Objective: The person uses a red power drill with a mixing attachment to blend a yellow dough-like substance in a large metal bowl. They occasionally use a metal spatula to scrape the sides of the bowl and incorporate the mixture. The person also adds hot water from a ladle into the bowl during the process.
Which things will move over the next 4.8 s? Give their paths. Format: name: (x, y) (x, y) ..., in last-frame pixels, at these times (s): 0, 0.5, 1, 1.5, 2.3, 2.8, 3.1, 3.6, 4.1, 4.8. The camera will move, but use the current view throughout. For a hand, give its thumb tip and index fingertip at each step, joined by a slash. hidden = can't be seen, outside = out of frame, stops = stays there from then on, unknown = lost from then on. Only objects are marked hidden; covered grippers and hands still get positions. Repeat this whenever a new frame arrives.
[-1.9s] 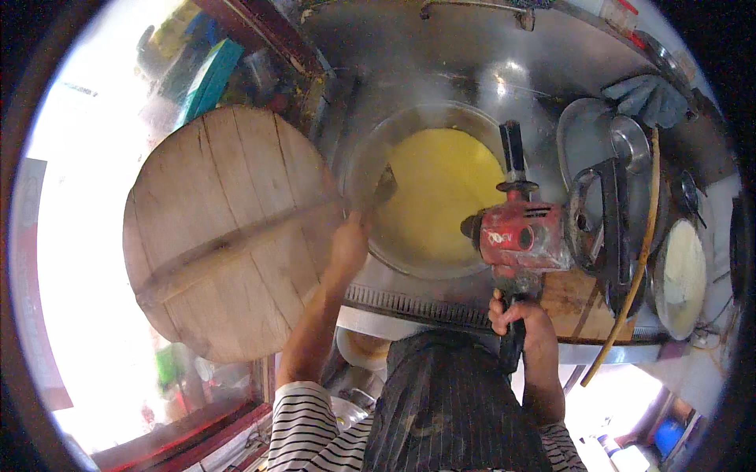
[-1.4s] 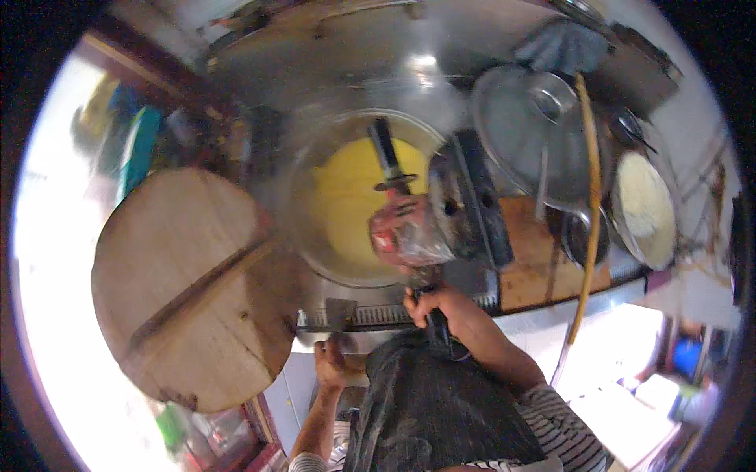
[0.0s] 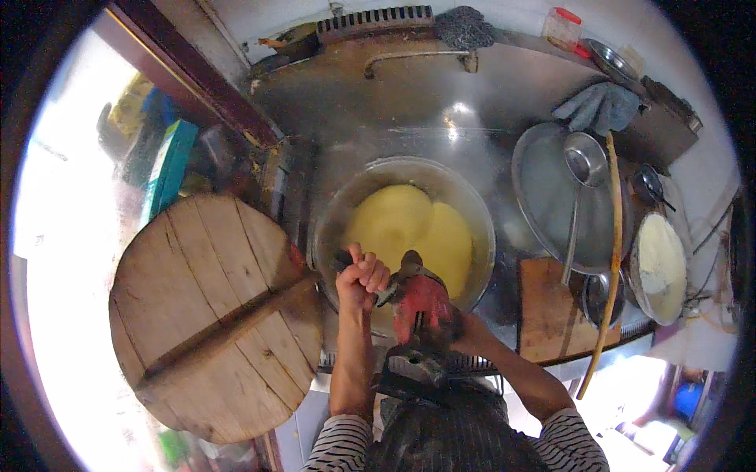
red power drill mixer: (421, 309) (387, 365) (447, 359) (430, 330) (401, 366) (438, 347) (447, 349) (409, 344) (430, 310) (394, 369)
left hand: (363, 265)/(357, 265) (314, 316)/(308, 317) (396, 321)/(385, 323) (387, 284)/(374, 288) (326, 321)/(322, 327) (411, 311)/(391, 309) (406, 312)/(394, 313) (345, 307)/(337, 308) (374, 274)/(366, 276) (318, 333)/(313, 342)
right hand: (437, 345)/(435, 315) (441, 411)/(436, 397) (458, 369)/(451, 352) (440, 354)/(436, 335) (464, 396)/(454, 377) (445, 366)/(439, 341) (462, 372)/(455, 352) (438, 378)/(428, 353) (451, 337)/(454, 313) (447, 402)/(449, 378)

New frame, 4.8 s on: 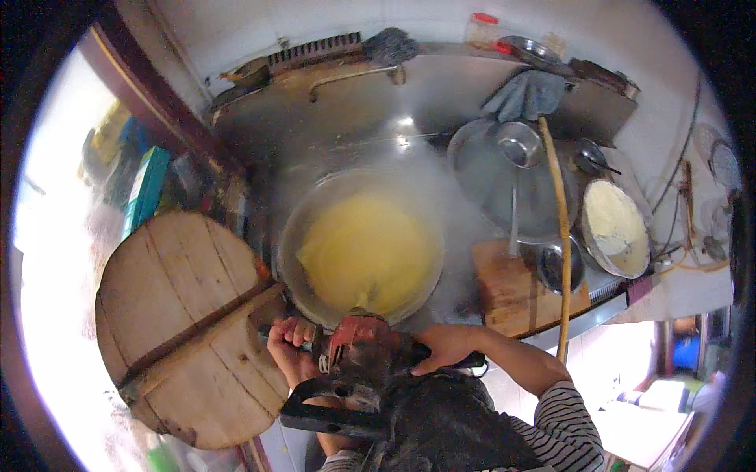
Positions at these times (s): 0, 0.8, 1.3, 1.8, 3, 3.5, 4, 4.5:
red power drill mixer: (358, 349) (401, 341) (409, 347) (415, 360) stops
long-handled metal ladle: (517, 163) (526, 167) (515, 187) (469, 198) (532, 188) (505, 208) (448, 233) (410, 165)
left hand: (285, 323)/(282, 332) (339, 319)/(330, 322) (351, 321)/(342, 321) (363, 322)/(353, 325) (366, 322)/(357, 324) (371, 323)/(362, 323) (375, 318)/(366, 317) (374, 317)/(364, 314)
right hand: (415, 375)/(415, 356) (513, 236)/(514, 240) (509, 244)/(515, 251) (515, 287)/(517, 289) (512, 259)/(516, 261) (529, 277)/(527, 278) (503, 318)/(501, 311) (497, 301)/(508, 287)

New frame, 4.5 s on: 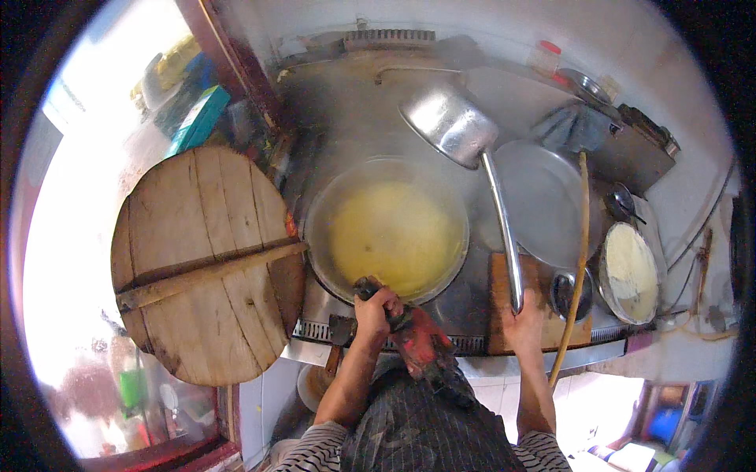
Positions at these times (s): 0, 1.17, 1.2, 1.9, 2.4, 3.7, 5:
red power drill mixer: (422, 341) (412, 323) (411, 322) (403, 307) (396, 308) (400, 312) (410, 328)
long-handled metal ladle: (468, 144) (550, 191) stops
left hand: (390, 291)/(380, 287) (373, 268)/(364, 268) (371, 267)/(362, 268) (359, 255)/(353, 264) (354, 259)/(345, 264) (358, 265)/(352, 266) (378, 275)/(371, 276)
right hand: (507, 304)/(520, 293) (424, 354)/(416, 340) (422, 353)/(415, 338) (418, 331)/(416, 322) (413, 335)/(411, 327) (419, 344)/(414, 333) (421, 353)/(417, 345)

